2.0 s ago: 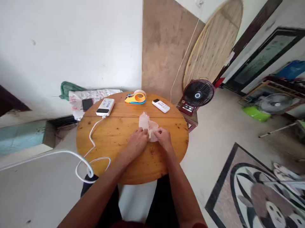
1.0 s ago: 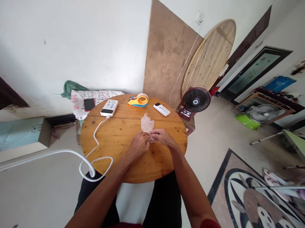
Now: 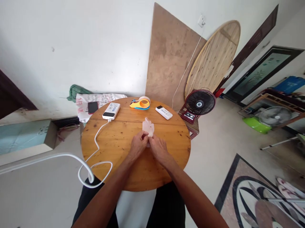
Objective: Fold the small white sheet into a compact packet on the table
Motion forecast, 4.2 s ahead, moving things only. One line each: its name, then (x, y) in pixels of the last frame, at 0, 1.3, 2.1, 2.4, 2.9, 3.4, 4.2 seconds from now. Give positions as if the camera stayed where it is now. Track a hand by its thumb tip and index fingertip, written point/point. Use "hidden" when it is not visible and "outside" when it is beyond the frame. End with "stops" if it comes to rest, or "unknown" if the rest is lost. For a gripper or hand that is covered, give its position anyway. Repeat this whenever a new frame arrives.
left hand: (147, 137)/(149, 136) (148, 138)/(150, 132) (148, 139)/(153, 129) (148, 139)/(151, 131) (148, 139)/(150, 131) (149, 139)/(154, 132) (148, 138)/(151, 135)
right hand: (152, 141)/(150, 142) (154, 124)/(153, 124) (153, 119)/(151, 123) (153, 124)/(153, 125) (149, 125)/(150, 127) (150, 126)/(151, 127) (151, 124)/(153, 125)

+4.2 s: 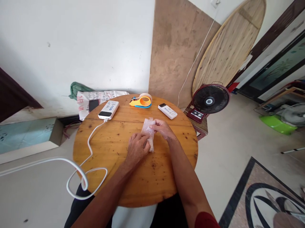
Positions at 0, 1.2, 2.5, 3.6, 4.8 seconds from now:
small white sheet with red print: (149, 134) (147, 144) (145, 148) (147, 147) (147, 153)
left hand: (147, 142)/(150, 139) (148, 142)/(144, 141) (137, 153)/(141, 147) (140, 152)/(148, 142) (143, 149)/(147, 148)
right hand: (150, 126)/(152, 127) (151, 147)/(149, 148) (153, 154)/(145, 150) outside (151, 151)/(146, 147)

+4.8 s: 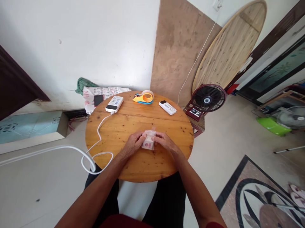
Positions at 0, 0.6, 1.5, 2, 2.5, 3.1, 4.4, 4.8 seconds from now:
left hand: (146, 136)/(149, 136) (149, 140)/(151, 132) (148, 138)/(150, 134) (150, 140)/(150, 133) (150, 141)/(151, 134) (149, 137)/(150, 133) (146, 136)/(146, 126) (146, 135)/(146, 127)

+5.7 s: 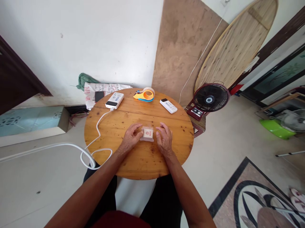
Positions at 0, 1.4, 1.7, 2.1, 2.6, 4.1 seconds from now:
left hand: (143, 132)/(143, 126) (147, 134)/(148, 130) stops
right hand: (158, 133)/(156, 128) (151, 126)/(150, 128) (152, 130)/(148, 131) (152, 134)/(149, 133) (156, 121)/(154, 123) (153, 121)/(154, 116)

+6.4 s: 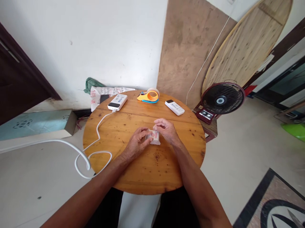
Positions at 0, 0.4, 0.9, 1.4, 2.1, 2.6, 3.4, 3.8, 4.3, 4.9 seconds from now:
right hand: (155, 127)/(155, 123) (158, 131)/(153, 127) (157, 133)/(151, 132) (158, 133)/(152, 131) (161, 126)/(158, 125) (157, 133)/(153, 125) (158, 133)/(154, 124) (156, 135)/(151, 126) (159, 132)/(155, 123) (156, 134)/(152, 124)

